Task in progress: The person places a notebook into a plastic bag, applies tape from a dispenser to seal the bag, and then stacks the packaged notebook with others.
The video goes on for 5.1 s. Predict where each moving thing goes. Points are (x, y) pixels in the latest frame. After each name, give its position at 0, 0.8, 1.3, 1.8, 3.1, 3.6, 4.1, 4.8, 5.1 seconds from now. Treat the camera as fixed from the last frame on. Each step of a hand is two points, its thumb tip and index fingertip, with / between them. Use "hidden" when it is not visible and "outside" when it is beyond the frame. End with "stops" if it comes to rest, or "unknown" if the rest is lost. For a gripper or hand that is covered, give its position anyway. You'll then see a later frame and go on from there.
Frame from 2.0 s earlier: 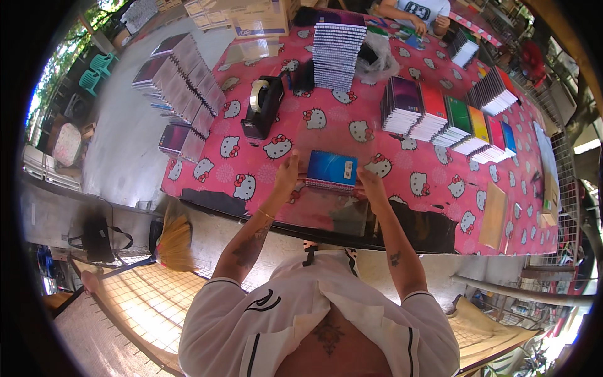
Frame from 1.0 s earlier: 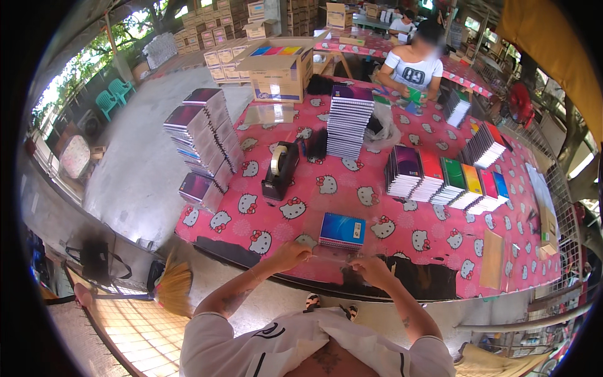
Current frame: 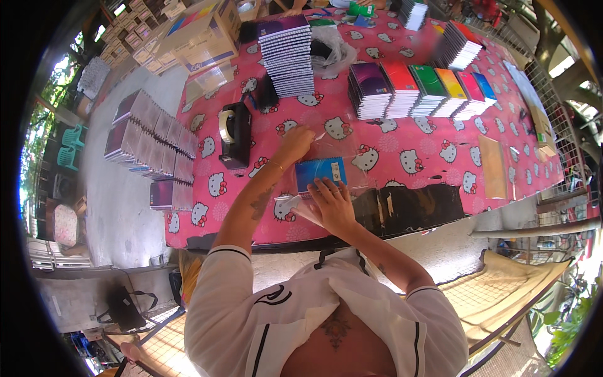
clear plastic wrapping bag: (320, 173) (330, 170) (327, 175) (323, 175) (323, 174) (323, 172) (329, 170) (312, 177) (308, 176)
left hand: (314, 138)/(312, 137) (318, 160)/(318, 158) (319, 177)/(318, 175) (318, 181)/(321, 175) (226, 166)/(224, 170) (319, 179)/(308, 184) (330, 188)/(327, 180) (227, 150)/(226, 148) (226, 164)/(225, 161)
right hand: (315, 205)/(313, 186) (316, 203)/(312, 185) (314, 205)/(313, 188) (331, 155)/(325, 141) (337, 192)/(333, 182) (333, 193)/(330, 182) (326, 145)/(321, 145) (324, 183)/(318, 172) (308, 184)/(302, 169)

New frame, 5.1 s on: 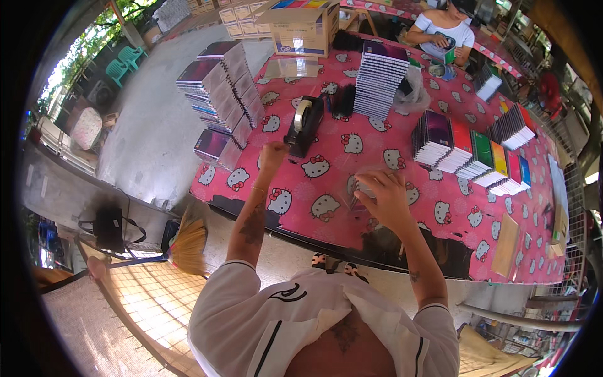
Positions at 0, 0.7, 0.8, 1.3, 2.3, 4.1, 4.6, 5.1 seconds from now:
small stack of spiral notebooks with blue cover: (367, 188) (373, 191) (374, 192) (370, 190) (365, 191) (383, 188) (376, 197) (372, 202)
clear plastic wrapping bag: (364, 187) (373, 188) (374, 189) (371, 181) (366, 190) (384, 186) (377, 194) (373, 197)
left hand: (283, 146)/(283, 144) (359, 177)/(365, 174) (367, 177)/(371, 175) (369, 177)/(370, 166) (335, 151)/(329, 137) (380, 196)/(371, 167) (353, 181)/(357, 169) (291, 142)/(291, 144)
right hand: (360, 194)/(362, 178) (385, 196)/(393, 175) (381, 207)/(385, 185) (377, 176)/(377, 161) (376, 186)/(379, 173) (358, 222)/(349, 210) (385, 197)/(387, 177) (362, 203)/(366, 189)

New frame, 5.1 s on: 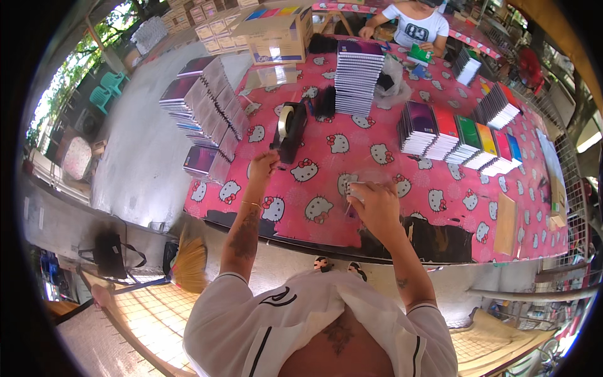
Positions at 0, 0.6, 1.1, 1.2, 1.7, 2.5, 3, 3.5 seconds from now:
left hand: (273, 150)/(273, 153) (346, 183)/(353, 178) (366, 181)/(373, 157) (362, 175)/(358, 145) (355, 200)/(363, 183) (281, 140)/(273, 134) (273, 148)/(275, 148) (359, 189)/(356, 177)
right hand: (350, 200)/(353, 186) (357, 202)/(363, 180) (356, 217)/(357, 197) (364, 200)/(365, 185) (365, 206)/(366, 183) (361, 194)/(362, 183) (367, 194)/(370, 176) (365, 193)/(374, 172)

